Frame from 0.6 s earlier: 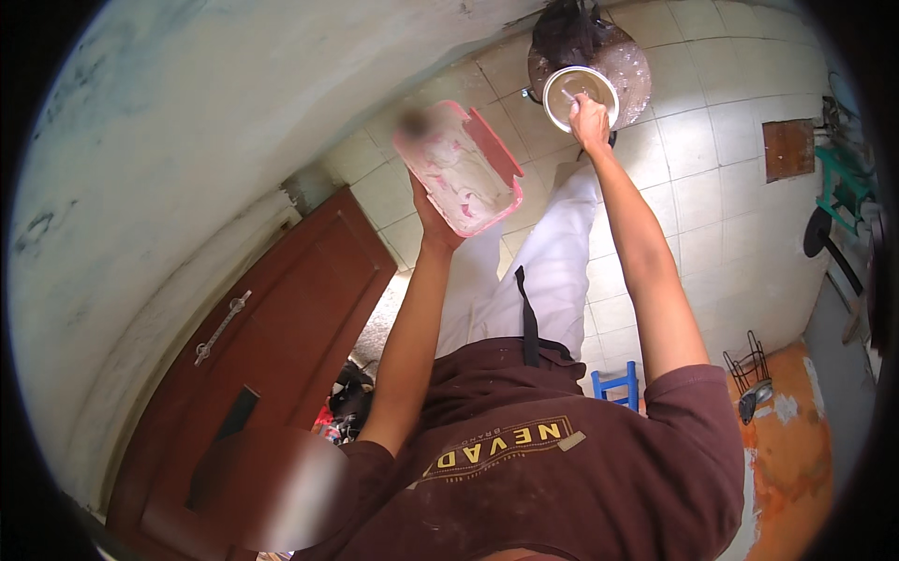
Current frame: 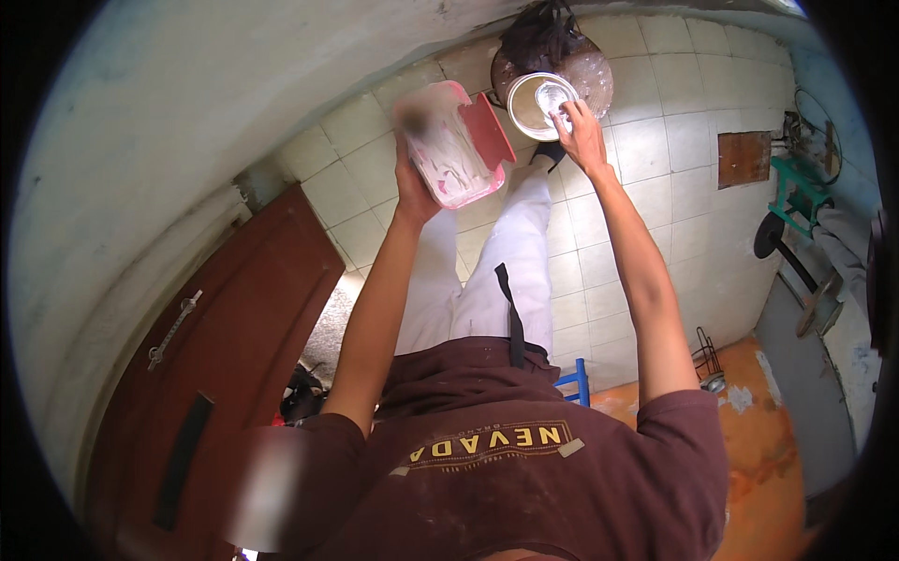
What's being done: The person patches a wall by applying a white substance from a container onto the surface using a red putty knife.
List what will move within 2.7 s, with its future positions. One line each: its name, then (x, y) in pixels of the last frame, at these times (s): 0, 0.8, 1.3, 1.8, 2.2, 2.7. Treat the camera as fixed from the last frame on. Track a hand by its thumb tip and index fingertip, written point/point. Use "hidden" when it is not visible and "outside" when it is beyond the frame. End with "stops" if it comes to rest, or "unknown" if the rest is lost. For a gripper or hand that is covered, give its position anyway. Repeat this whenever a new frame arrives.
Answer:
pink plastic container: (448, 146) (474, 128) (447, 120) (408, 139) (420, 145) (411, 153)
red putty knife: (486, 132) (519, 120) (490, 107) (449, 126) (471, 117) (462, 128)
clear plastic cup: (553, 101) (502, 191) (521, 177) (543, 101) hidden hidden
left hand: (398, 130)/(446, 119) (416, 109)/(476, 102) (398, 111)/(446, 96) (372, 133)/(409, 116) (344, 140)/(410, 103) (301, 176)/(393, 80)
right hand: (554, 116)/(561, 106) (503, 214)/(518, 204) (526, 209)/(537, 198) (541, 120)/(547, 113) (522, 123)/(516, 110) (495, 175)/(507, 150)

